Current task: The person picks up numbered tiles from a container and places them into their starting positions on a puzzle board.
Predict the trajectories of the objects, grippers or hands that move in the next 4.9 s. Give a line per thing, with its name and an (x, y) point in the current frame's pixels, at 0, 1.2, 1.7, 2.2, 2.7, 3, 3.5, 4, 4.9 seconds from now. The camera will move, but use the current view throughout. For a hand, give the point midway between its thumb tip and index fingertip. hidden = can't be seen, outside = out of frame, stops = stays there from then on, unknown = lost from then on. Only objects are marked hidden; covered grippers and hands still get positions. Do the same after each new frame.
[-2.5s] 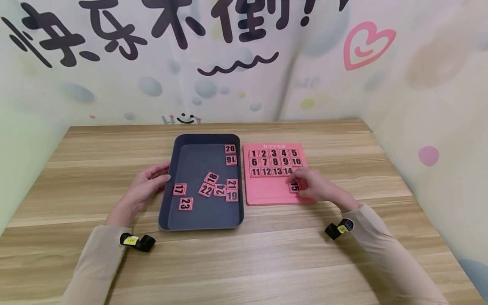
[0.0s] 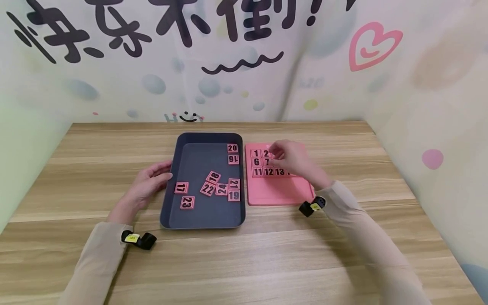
pink number 16 tile: (233, 158) hidden (230, 157) (262, 177) (269, 186) (270, 189) (262, 183) (257, 180) hidden
right hand: (268, 158) (227, 159) (226, 159) (257, 180) (263, 188) (269, 190) (265, 189) (261, 188) (213, 175)

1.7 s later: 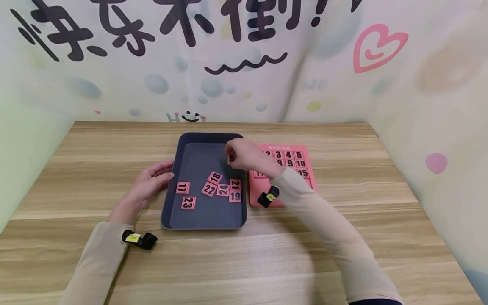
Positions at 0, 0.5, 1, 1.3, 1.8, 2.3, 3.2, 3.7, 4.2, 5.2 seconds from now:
pink number 16 tile: (232, 158) (264, 178) (271, 187) (272, 190) (264, 184) (259, 181) hidden hidden (259, 182) (259, 182)
pink number 17 tile: (183, 187) (183, 187) (183, 187) (183, 187) (183, 187) (183, 187) (183, 187) (183, 187) (183, 188) (214, 170)
right hand: (228, 159) (259, 181) (265, 189) (271, 191) (267, 191) (263, 189) (215, 175) (188, 179) (183, 188) (216, 171)

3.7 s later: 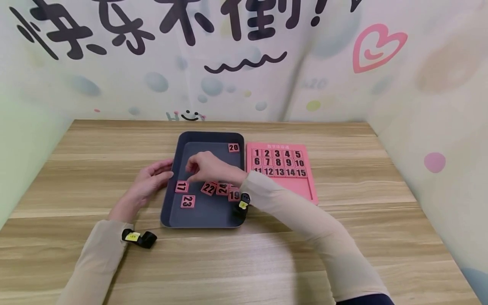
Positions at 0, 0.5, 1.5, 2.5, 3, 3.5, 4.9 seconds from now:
pink number 17 tile: (182, 186) (182, 187) (214, 169) (273, 189) (272, 188) (271, 182) hidden
right hand: (187, 178) (182, 187) (216, 170) (272, 189) (273, 191) (272, 187) (216, 171)

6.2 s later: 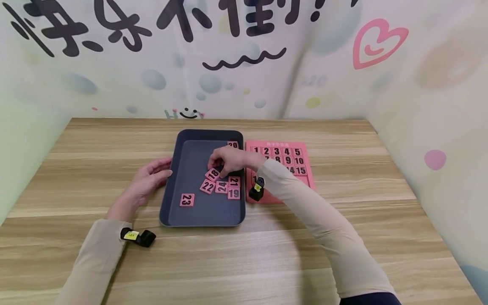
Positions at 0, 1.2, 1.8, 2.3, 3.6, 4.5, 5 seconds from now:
pink number 18 tile: (213, 175) (266, 169) (284, 181) (282, 181) stops
right hand: (214, 173) (268, 172) (286, 184) (285, 183) (249, 165) (227, 194) (228, 191)

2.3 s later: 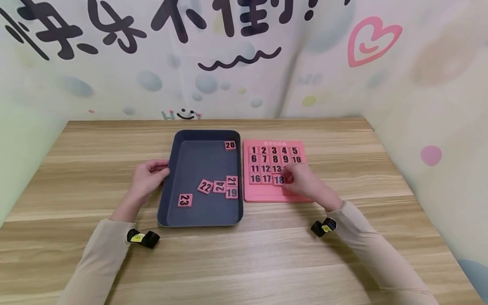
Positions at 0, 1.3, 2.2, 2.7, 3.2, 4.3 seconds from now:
pink number 19 tile: (232, 192) (232, 192) (228, 194) (228, 194) (226, 188) (286, 179)
right hand: (282, 182) (246, 165) (224, 194) (226, 190) (223, 188) (281, 180)

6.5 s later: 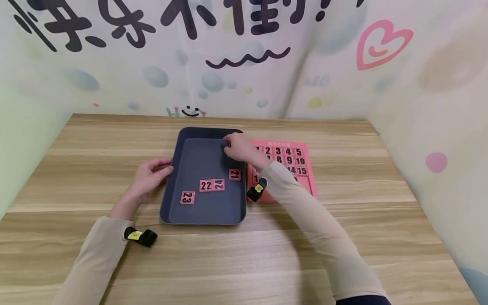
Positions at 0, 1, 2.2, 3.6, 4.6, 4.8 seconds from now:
pink number 20 tile: (230, 148) (224, 154) (243, 151) (304, 180) stops
right hand: (223, 143) (217, 150) (241, 153) (304, 183) (228, 171) (226, 172)

